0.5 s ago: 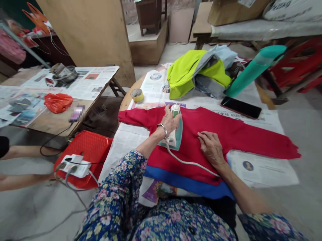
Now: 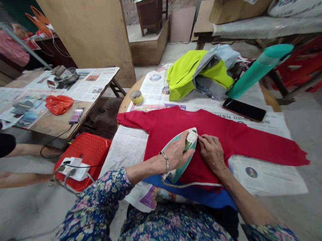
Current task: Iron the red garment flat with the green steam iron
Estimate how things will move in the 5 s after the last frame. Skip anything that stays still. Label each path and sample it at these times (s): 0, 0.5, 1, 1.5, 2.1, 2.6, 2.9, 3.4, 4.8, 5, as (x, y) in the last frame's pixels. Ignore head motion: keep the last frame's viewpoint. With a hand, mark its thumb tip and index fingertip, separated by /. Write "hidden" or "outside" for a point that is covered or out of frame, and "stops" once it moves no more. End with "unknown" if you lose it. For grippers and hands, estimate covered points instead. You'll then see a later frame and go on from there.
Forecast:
green and white steam iron: (180, 155) (159, 124) (174, 148) (165, 145) (154, 141) (160, 115) (163, 136) (175, 126) (155, 145) (151, 153)
left hand: (192, 151)/(190, 132) (167, 114)/(166, 108) (187, 142)/(185, 128) unknown
right hand: (200, 140)/(194, 139) (197, 138)/(192, 135) (195, 137)/(191, 135) (195, 136)/(190, 134) (195, 136)/(191, 134) (194, 136)/(190, 133) (194, 134)/(190, 131) (193, 136)/(188, 134) (196, 134)/(191, 131) (195, 133)/(191, 132)

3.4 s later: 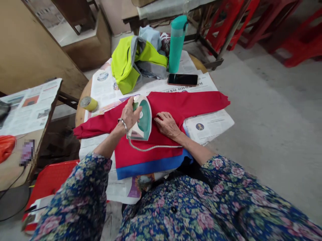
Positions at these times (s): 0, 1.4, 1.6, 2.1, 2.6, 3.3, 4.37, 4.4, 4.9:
green and white steam iron: (141, 118) (128, 144) (126, 152) (156, 151) (151, 153) (154, 163) (115, 159) (116, 156) (117, 155)
left hand: (142, 108)/(140, 101) (126, 139)/(121, 128) (128, 149)/(121, 135) (157, 149)/(151, 131) (156, 157)/(158, 138) (159, 161)/(158, 141) (117, 154)/(111, 143) (118, 153)/(111, 141) (120, 155)/(117, 147)

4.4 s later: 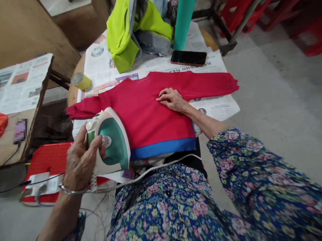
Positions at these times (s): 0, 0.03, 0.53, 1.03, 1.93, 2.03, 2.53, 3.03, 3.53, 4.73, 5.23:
green and white steam iron: (109, 143) (109, 140) (110, 139) (122, 143) (145, 149) (140, 148) (133, 126) (136, 133) (125, 120) (125, 120) (123, 122)
red sweatshirt with blue hem: (150, 111) (150, 111) (150, 111) (150, 111) (150, 111) (150, 111) (150, 111) (150, 111) (150, 111) hidden (142, 108)
left hand: (107, 134)/(102, 124) (108, 133)/(103, 121) (112, 136)/(110, 129) unknown
right hand: (158, 102)/(154, 103) (158, 102)/(154, 102) (158, 102)/(155, 103) (158, 102)/(154, 103) (157, 103)/(154, 103) (157, 102)/(154, 103) (158, 99)/(155, 99) (156, 101)/(154, 100) (162, 77)/(164, 75) (135, 103)/(145, 107) (123, 114)/(131, 116)

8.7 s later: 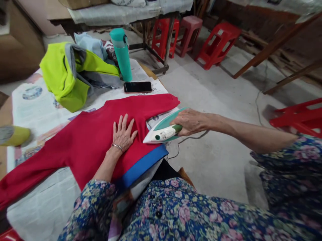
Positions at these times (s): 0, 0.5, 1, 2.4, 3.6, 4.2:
green and white steam iron: (166, 129) (159, 123) (160, 128) (166, 116) (126, 106) (143, 106)
left hand: (134, 130)/(133, 120) (147, 145)/(132, 120) (146, 145)/(128, 118) (145, 138)/(129, 120) (149, 141)/(137, 125) (149, 139)/(134, 125)
right hand: (178, 132)/(176, 133) (173, 124)/(168, 123) (167, 130)/(162, 129) (162, 105)/(165, 108) (122, 103)/(125, 101) (137, 107)/(143, 101)

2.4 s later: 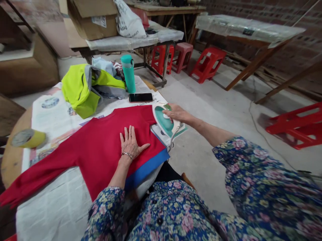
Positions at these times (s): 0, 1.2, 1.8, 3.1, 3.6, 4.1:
green and white steam iron: (166, 120) (132, 113) (147, 113) (121, 122) (115, 118) (103, 126)
left hand: (148, 142)/(133, 126) (151, 145)/(140, 131) (151, 144)/(137, 131) (151, 143)/(141, 132) stops
right hand: (162, 112)/(165, 114) (127, 111)/(130, 109) (141, 113)/(146, 108) (120, 124)/(125, 117) (112, 119)/(114, 114) (86, 128)/(99, 123)

